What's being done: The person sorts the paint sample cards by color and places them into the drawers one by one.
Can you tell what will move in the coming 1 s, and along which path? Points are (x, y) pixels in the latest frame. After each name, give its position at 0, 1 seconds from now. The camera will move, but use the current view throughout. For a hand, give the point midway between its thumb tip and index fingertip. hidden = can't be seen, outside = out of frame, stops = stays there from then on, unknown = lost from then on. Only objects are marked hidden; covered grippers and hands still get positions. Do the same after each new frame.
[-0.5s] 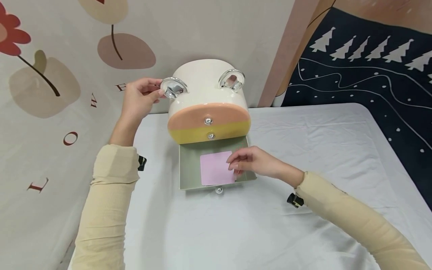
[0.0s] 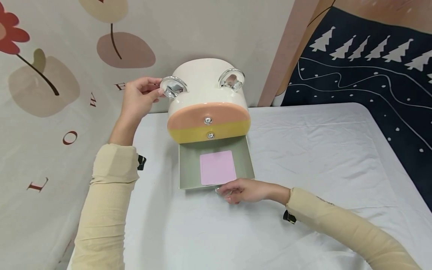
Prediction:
green drawer: (217, 165) (213, 149)
right hand: (216, 197) (211, 166)

